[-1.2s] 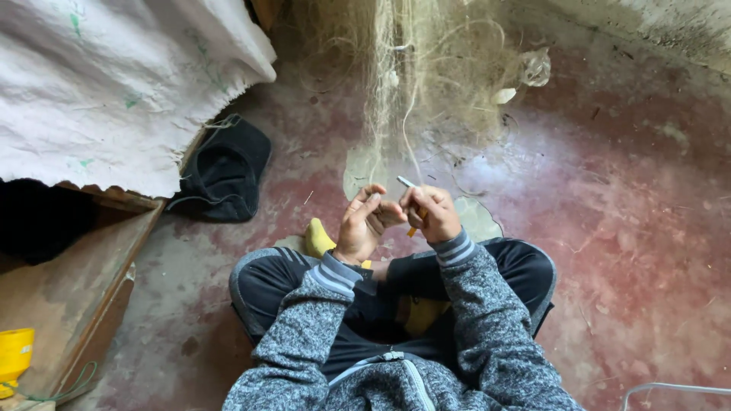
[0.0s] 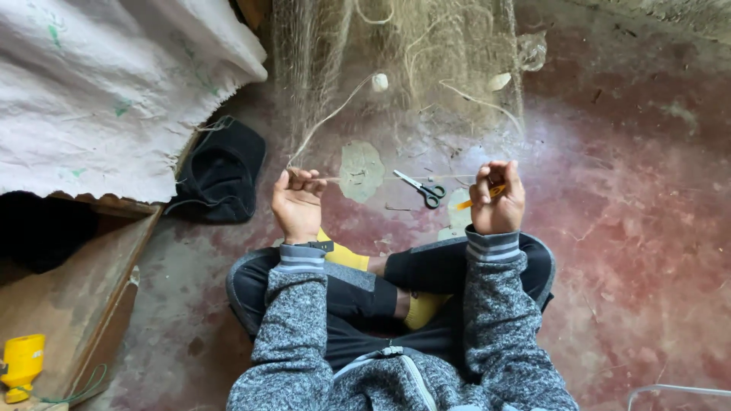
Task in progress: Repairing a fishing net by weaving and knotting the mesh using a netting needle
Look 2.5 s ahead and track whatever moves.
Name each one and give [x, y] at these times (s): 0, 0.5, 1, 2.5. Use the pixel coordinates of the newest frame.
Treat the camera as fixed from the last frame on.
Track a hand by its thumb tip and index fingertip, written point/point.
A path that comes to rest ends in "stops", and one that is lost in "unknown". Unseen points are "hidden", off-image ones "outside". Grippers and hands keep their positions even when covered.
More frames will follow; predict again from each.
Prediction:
orange netting needle: [482, 196] [487, 198] [492, 198] [489, 253]
left hand: [285, 175]/[297, 166] [288, 175]/[301, 174] [282, 180]/[294, 195] [267, 159]/[287, 147]
right hand: [514, 166]/[493, 163] [521, 167]/[500, 163] [528, 164]/[505, 164] [523, 226]/[503, 216]

